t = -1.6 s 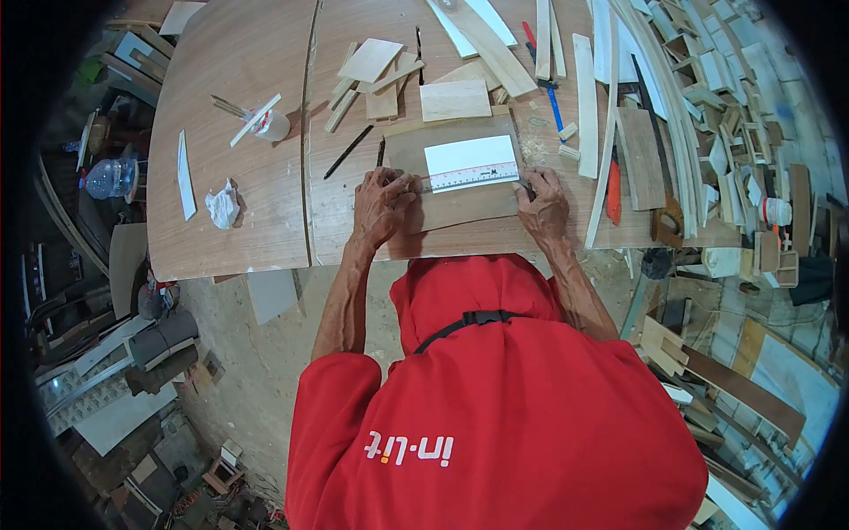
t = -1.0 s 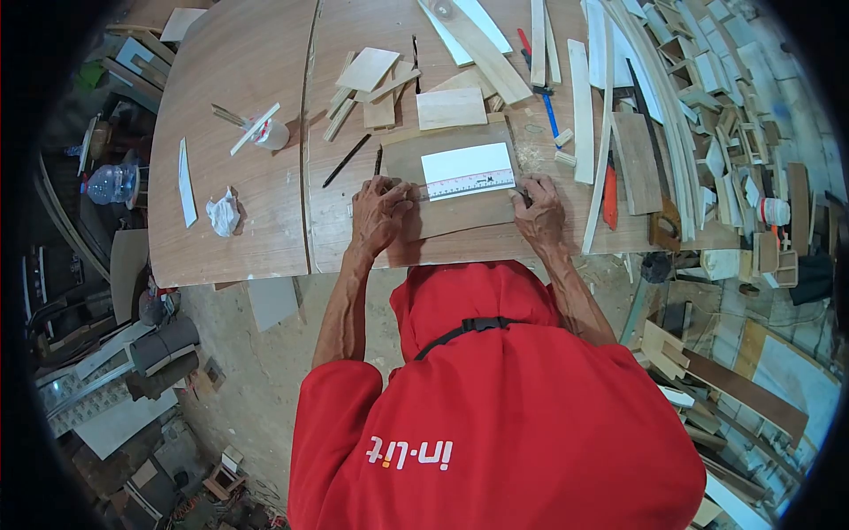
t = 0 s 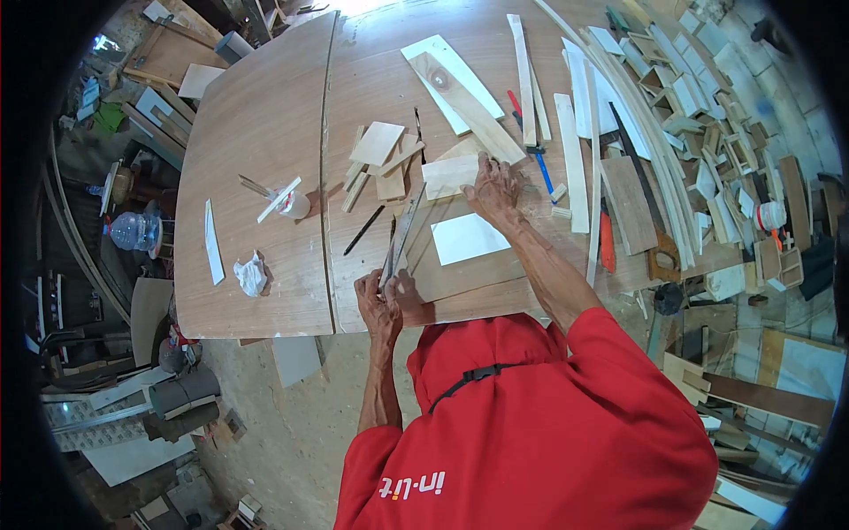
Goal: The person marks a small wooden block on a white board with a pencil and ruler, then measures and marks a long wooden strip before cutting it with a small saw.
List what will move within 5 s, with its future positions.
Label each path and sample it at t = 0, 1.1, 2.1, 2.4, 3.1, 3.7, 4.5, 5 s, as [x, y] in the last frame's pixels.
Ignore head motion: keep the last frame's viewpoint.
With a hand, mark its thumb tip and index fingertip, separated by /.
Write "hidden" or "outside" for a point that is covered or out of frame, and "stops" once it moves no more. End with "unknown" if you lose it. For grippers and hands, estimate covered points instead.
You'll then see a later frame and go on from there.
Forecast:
clear plastic ruler: [402, 236] [399, 226] [422, 217] [416, 200] [353, 253] hidden hidden hidden
rectangular pale wooden panel: [452, 175] [468, 171] [449, 155] stops
left hand: [392, 281]/[382, 270] [391, 274]/[381, 265] [391, 250]/[385, 235] [380, 234]/[377, 219] [355, 289]/[341, 285] [382, 194]/[371, 171] [374, 183]/[366, 171] [374, 179]/[367, 170]
right hand: [468, 187]/[484, 157] [480, 195]/[485, 179] [499, 227]/[502, 208] [488, 250]/[491, 222] [486, 247]/[490, 221] [480, 255]/[492, 221] stops

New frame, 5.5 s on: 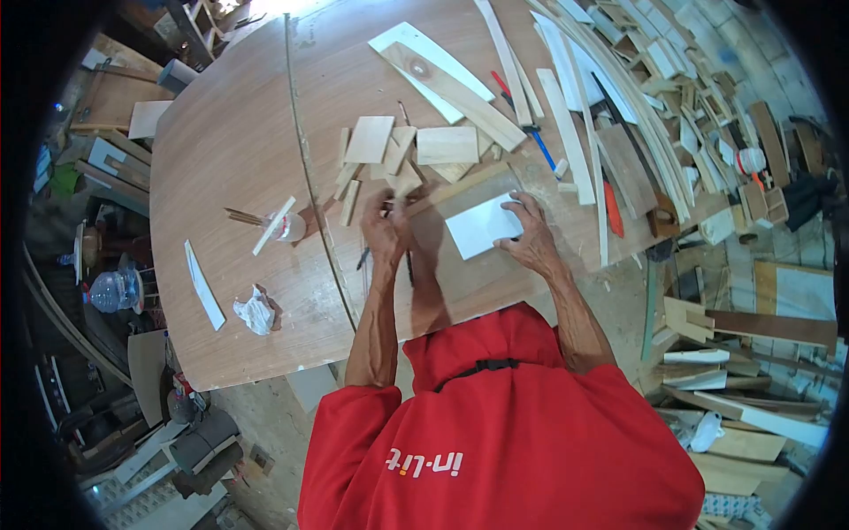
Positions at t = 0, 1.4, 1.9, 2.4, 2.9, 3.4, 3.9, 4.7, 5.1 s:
small wooden block: [390, 204] [483, 230] [484, 228] [484, 229] [489, 232] [488, 235] [489, 235] [440, 213] hidden
small wooden block: [566, 187] [575, 184] [494, 225] [496, 230] [496, 226] [492, 221] [489, 219] hidden hidden
left hand: [401, 202]/[392, 194] [488, 238]/[480, 218] [486, 240]/[477, 217] [492, 240]/[482, 221] [486, 242]/[462, 209] [490, 243]/[460, 212] [490, 244]/[460, 212] [445, 217]/[443, 215] [372, 202]/[357, 186]
right hand: [501, 244]/[507, 207] [572, 195]/[571, 184] [505, 232]/[505, 222] [503, 235]/[502, 225] [503, 236]/[497, 213] [499, 225]/[491, 210] [497, 220]/[490, 207] [473, 227]/[465, 216] [561, 207]/[559, 202]

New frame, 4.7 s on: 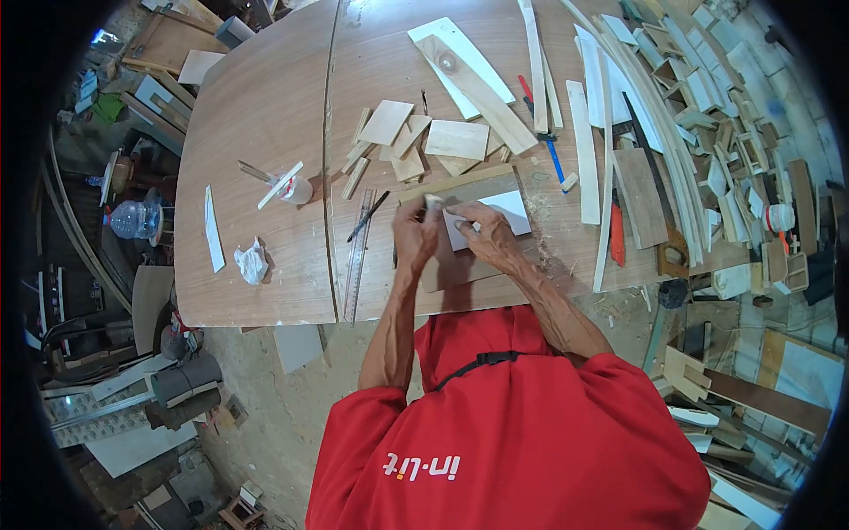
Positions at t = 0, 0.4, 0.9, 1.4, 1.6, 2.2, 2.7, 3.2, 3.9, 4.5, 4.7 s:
long thin wooden strip: [609, 172] [609, 172] [609, 172] [609, 172] [609, 172] [609, 172] [609, 161] [609, 151] [572, 96] [530, 213] [510, 223]
left hand: [436, 206]/[436, 204] [376, 181]/[365, 164] [393, 185]/[369, 159] [475, 232]/[474, 206] [471, 233]/[466, 207] [454, 216]/[443, 188] [462, 196]/[456, 184] [476, 192]/[472, 179] [575, 134]/[563, 130] [460, 251]/[461, 233] [441, 261]/[442, 245]
right hand: [461, 221]/[456, 209] [558, 219]/[558, 214] [599, 241]/[611, 235] [561, 190]/[573, 176] [540, 181]/[551, 178] [514, 181]/[517, 174] [604, 246]/[614, 246] [594, 243]/[605, 244] [553, 230]/[549, 232] [650, 161]/[652, 142] [627, 173]/[635, 152]

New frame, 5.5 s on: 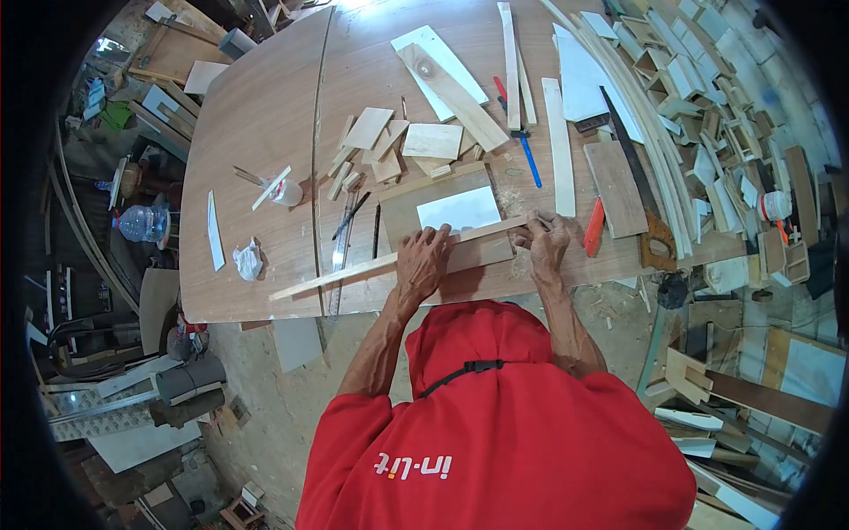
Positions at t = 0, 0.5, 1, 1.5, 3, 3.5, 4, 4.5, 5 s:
clear plastic ruler: [341, 254] [341, 254] [341, 254] [341, 254] [341, 254] [341, 254] [341, 254] [344, 208] [334, 197]
long thin wooden strip: [405, 256] [395, 249] [390, 244] [392, 245] [389, 252] [390, 254] [391, 247] [386, 249] [373, 245]
black pencil: [350, 216] [350, 216] [350, 216] [350, 216] [355, 225] [353, 207] [512, 182] [492, 210] [472, 211]
left hand: [448, 249]/[449, 230] [435, 245]/[438, 231] [443, 237]/[443, 219] [481, 234]/[477, 219] [490, 250]/[473, 236] [489, 247]/[487, 222] [477, 231]/[469, 211] [346, 220]/[333, 216] [331, 205]/[330, 204]
right hand: [531, 213]/[534, 211] [515, 210]/[515, 212] [514, 209]/[517, 211] [516, 210]/[519, 212] [364, 208]/[366, 204] [365, 196]/[365, 193] [516, 200]/[523, 200] [491, 227]/[501, 226] [472, 224]/[486, 224]

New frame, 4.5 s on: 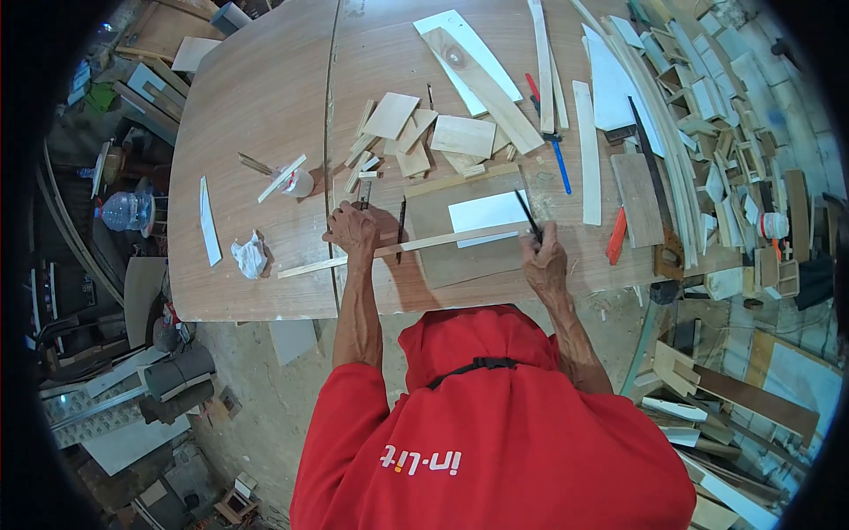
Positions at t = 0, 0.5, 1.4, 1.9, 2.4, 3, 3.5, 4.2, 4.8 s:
clear plastic ruler: [363, 201] [353, 190] [364, 204] [529, 210] [555, 220] [483, 229] [466, 236] stops
long thin wooden strip: [407, 246] [396, 243] [411, 266] [447, 273] [434, 262] [428, 265] stops
black pencil: [528, 216] [506, 215] [519, 212] [562, 222] [582, 233] [576, 221] [561, 209] stops
left hand: [364, 214]/[349, 209] [350, 198]/[347, 196] [301, 213]/[300, 207] [528, 207]/[526, 202] [521, 229]/[516, 207] [497, 216]/[502, 200] [495, 226]/[502, 209] [505, 234]/[505, 211] [509, 231]/[512, 210]
right hand: [527, 234]/[535, 232] [507, 228]/[518, 229] [514, 229]/[522, 230] [557, 236]/[551, 239] [573, 243]/[562, 249] [568, 227]/[564, 231] [550, 216]/[545, 210] stops

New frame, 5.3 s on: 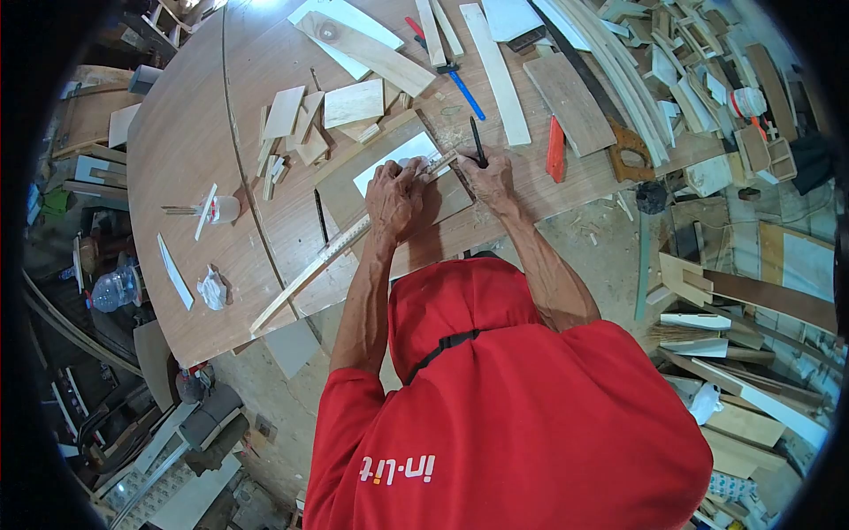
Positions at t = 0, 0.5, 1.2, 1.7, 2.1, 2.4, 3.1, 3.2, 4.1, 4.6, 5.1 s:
black pencil: [478, 143] [477, 142] [477, 143] [479, 140] [521, 135] [512, 149] [484, 153] [483, 154] [496, 160] [506, 163] [500, 171]
right hand: [461, 157]/[461, 152] [461, 157]/[461, 151] [461, 157]/[460, 151] [465, 150]/[461, 153] [519, 134]/[522, 113] [506, 146]/[497, 127] [467, 172]/[466, 153] [467, 172]/[466, 153] [481, 179]/[489, 128] [509, 142]/[479, 146] [471, 157]/[464, 155]

